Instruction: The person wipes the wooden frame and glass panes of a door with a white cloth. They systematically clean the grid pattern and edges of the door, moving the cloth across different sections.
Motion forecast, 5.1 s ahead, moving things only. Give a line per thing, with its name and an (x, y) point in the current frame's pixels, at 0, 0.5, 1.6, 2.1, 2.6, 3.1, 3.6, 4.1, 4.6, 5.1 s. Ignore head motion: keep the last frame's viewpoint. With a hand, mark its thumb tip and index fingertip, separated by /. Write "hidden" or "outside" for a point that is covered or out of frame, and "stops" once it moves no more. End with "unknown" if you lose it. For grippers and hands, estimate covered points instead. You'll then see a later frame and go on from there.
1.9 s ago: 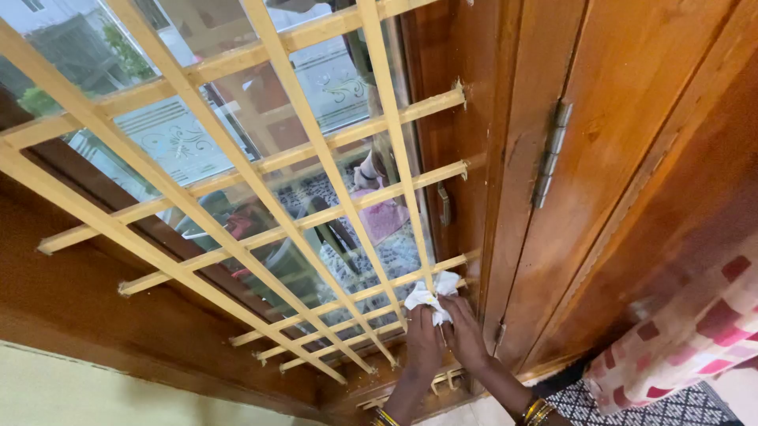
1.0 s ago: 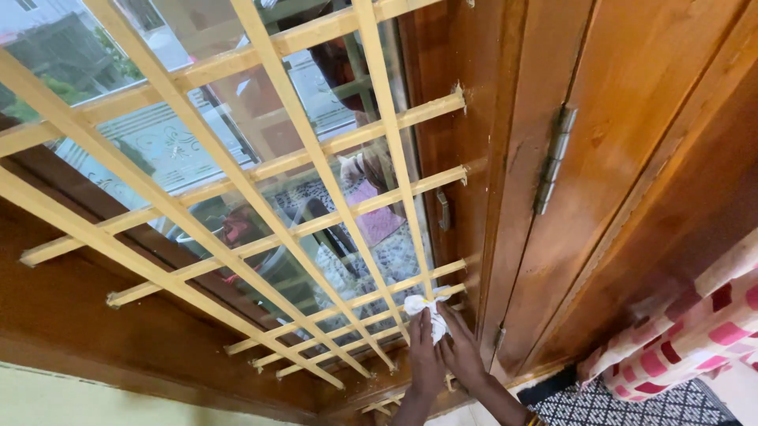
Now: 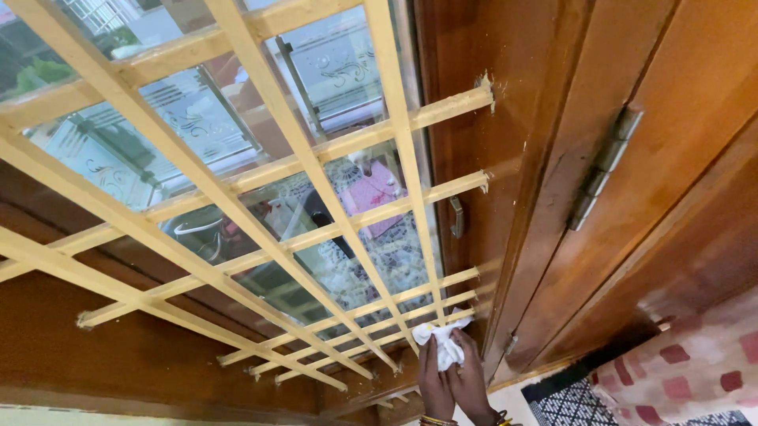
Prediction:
white cloth: (442, 341) (442, 345) (439, 337) (420, 330) (379, 315) hidden hidden hidden hidden (274, 145)
left hand: (443, 363)/(432, 339) (445, 358)/(445, 340) (441, 334)/(438, 323) unknown
right hand: (454, 362)/(458, 332) (448, 351)/(442, 335) (443, 336)/(443, 324) unknown

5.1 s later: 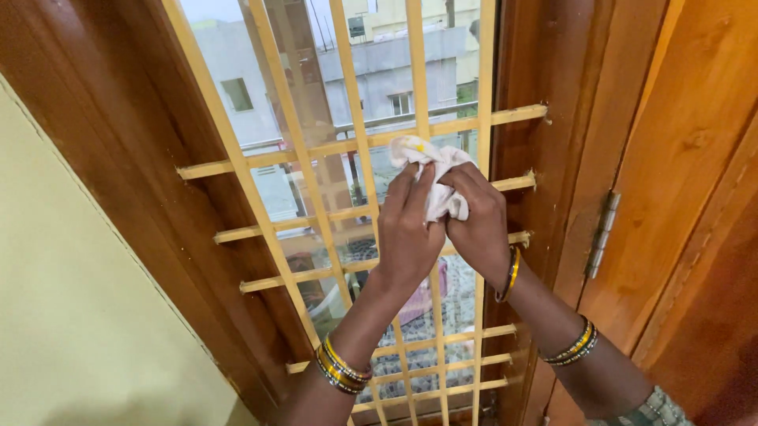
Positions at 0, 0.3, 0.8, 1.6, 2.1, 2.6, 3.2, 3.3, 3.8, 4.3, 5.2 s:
white cloth: (436, 173) (432, 189) (438, 230) (432, 233) (429, 247) (433, 284) (434, 316) (437, 326) (440, 326) (431, 339) (445, 361)
left hand: (423, 209)/(426, 163) (421, 219)/(418, 178) (434, 259)/(435, 231) (418, 250)/(414, 227) (437, 270)/(430, 259) (430, 299)/(425, 280) (432, 333)/(430, 310) (432, 340)/(432, 320) (433, 340)/(425, 321) (434, 355)/(433, 343) (436, 375)/(433, 358)
right hand: (441, 201)/(438, 177) (435, 215)/(431, 179) (444, 258)/(439, 230) (441, 221)/(463, 213) (442, 270)/(444, 260) (441, 292)/(446, 284) (456, 338)/(446, 309) (456, 345)/(447, 315) (448, 335)/(452, 318) (453, 353)/(441, 336) (458, 368)/(455, 353)

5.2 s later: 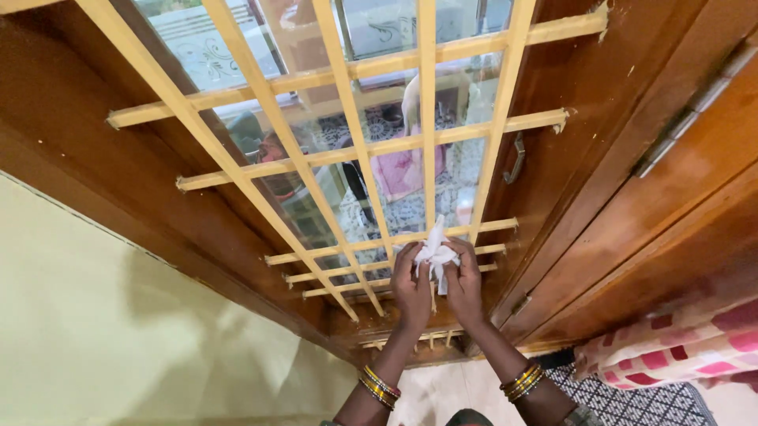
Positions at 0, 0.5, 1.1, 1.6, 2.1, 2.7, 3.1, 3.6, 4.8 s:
white cloth: (435, 253) (431, 253) (434, 265) (434, 272) (433, 272) (426, 274) (429, 278) (428, 278) (424, 288)
left hand: (424, 266)/(421, 250) (422, 270)/(422, 252) (426, 275)/(427, 261) (426, 283)/(422, 268) (427, 280)/(425, 268) (426, 294)/(430, 279) (429, 292)/(430, 280) (430, 296)/(428, 286) (424, 292)/(420, 283)
right hand: (448, 261)/(446, 247) (441, 271)/(437, 259) (450, 278)/(450, 261) (444, 288)/(445, 272) (441, 274)/(442, 267) (435, 301)/(435, 277) (433, 303)/(431, 278) (433, 313)/(430, 282) (430, 308)/(428, 285)

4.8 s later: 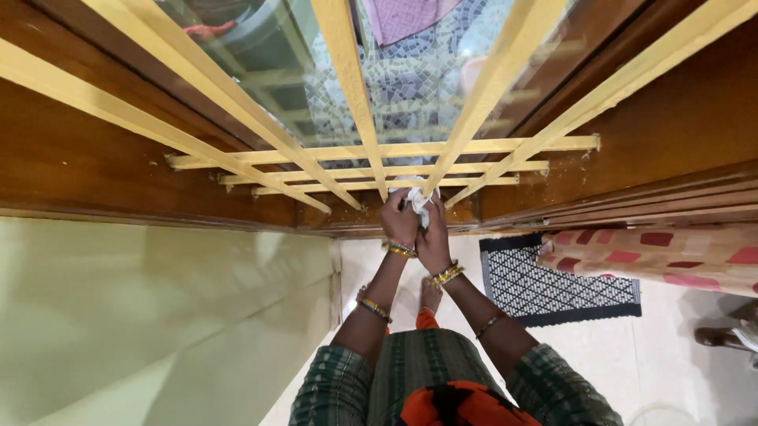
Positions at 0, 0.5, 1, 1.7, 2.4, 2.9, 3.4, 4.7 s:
white cloth: (415, 196) (418, 204) (416, 204) (416, 205) (419, 207) (412, 206) (410, 206) (413, 230)
left hand: (413, 199)/(409, 187) (422, 227)/(421, 201) (411, 215)/(407, 200) (412, 213)/(413, 202) (411, 210)/(416, 194) (414, 215)/(414, 204) (413, 216)/(416, 205) (417, 221)/(419, 214)
right hand: (418, 225)/(421, 197) (435, 215)/(439, 201) (426, 221)/(434, 190) (423, 228)/(419, 205) (425, 217)/(421, 205) (427, 216)/(422, 198) (429, 219)/(421, 203) (407, 227)/(404, 223)

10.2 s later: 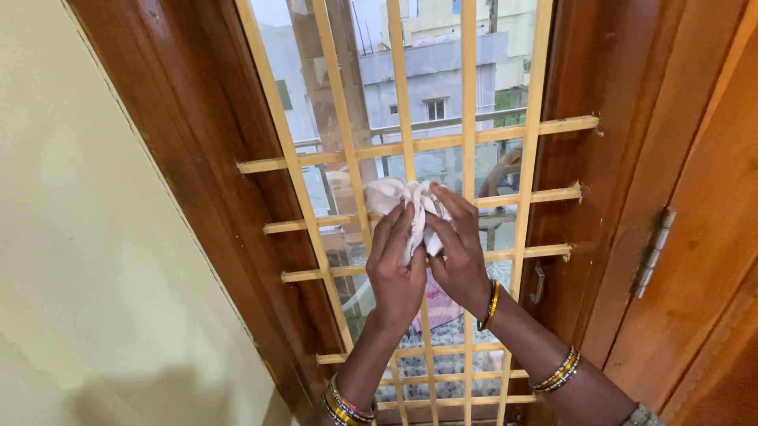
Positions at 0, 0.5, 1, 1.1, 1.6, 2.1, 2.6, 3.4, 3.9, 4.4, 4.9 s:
white cloth: (409, 213) (412, 253) (417, 275) (414, 285) (426, 309) (426, 336) (427, 351) (432, 376) (434, 383) (433, 404) (435, 401)
left hand: (412, 243)/(409, 205) (417, 280)/(414, 251) (422, 306)/(419, 282) (423, 313)/(421, 287) (426, 331)/(419, 303) (423, 360)/(422, 337) (423, 371)/(423, 355) (427, 390)/(424, 373) (428, 398)/(427, 384) (430, 415)/(430, 401) (429, 410)/(427, 393)
right hand: (434, 241)/(425, 216) (433, 284)/(428, 253) (439, 307)/(431, 279) (436, 319)/(427, 288) (436, 331)/(436, 311) (438, 360)/(439, 341) (437, 371)/(438, 357) (445, 391)/(445, 371) (444, 396)/(443, 378) (443, 410)/(442, 394) (444, 408)/(443, 393)

